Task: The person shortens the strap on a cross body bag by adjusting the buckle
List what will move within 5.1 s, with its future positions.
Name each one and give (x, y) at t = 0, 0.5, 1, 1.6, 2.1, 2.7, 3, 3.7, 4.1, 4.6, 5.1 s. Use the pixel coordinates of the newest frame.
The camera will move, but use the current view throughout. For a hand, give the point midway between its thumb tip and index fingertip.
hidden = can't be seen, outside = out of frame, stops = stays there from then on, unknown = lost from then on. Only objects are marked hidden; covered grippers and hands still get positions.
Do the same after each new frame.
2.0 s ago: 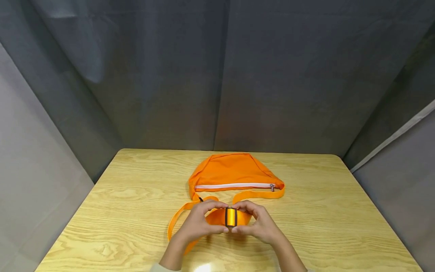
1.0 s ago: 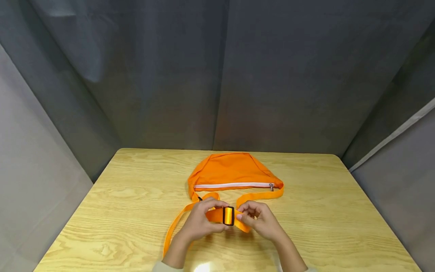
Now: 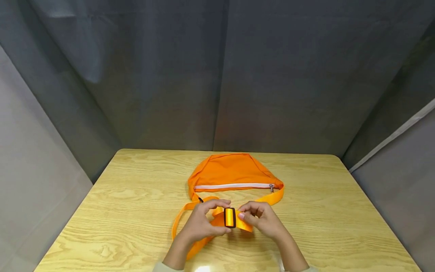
right hand: (245, 212) (252, 214) (246, 214) (245, 216) (248, 213) (251, 213) (249, 212) (250, 211) (251, 211) (250, 211) (253, 215)

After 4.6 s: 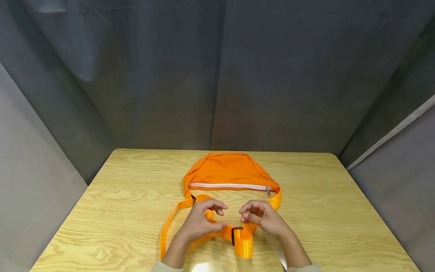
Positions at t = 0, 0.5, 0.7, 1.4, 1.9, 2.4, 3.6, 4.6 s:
left hand: (233, 215) (229, 216) (230, 219) (235, 229) (243, 249) (236, 243) (239, 212) (238, 210)
right hand: (247, 212) (250, 216) (252, 219) (255, 230) (258, 246) (258, 248) (253, 209) (241, 209)

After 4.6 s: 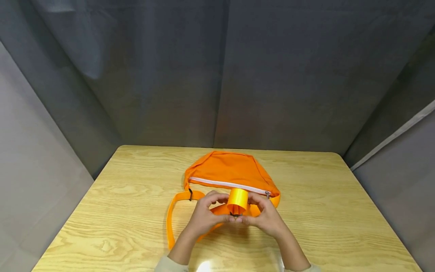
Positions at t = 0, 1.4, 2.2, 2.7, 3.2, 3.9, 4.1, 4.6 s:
left hand: (239, 206) (217, 209) (234, 203) (226, 206) (213, 207) (230, 206) (226, 207) (232, 207)
right hand: (243, 206) (253, 203) (243, 201) (247, 201) (250, 200) (244, 205) (243, 205) (239, 205)

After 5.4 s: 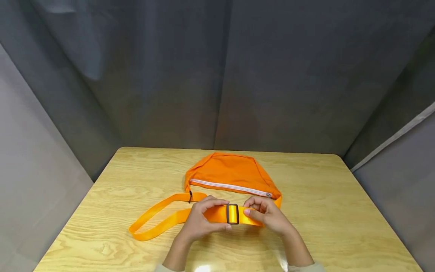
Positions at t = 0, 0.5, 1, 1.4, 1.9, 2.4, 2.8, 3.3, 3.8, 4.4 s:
left hand: (236, 213) (235, 213) (231, 211) (235, 213) (233, 213) (235, 211) (234, 208) (235, 208) (235, 207) (227, 208)
right hand: (250, 210) (244, 208) (251, 210) (244, 210) (248, 211) (244, 207) (245, 207) (245, 205) (241, 208) (242, 208)

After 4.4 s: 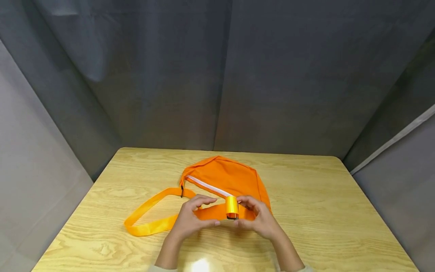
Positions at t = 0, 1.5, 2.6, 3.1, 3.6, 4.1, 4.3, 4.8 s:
left hand: (224, 209) (221, 207) (207, 212) (215, 211) (231, 208) (219, 209) (222, 210) (229, 208)

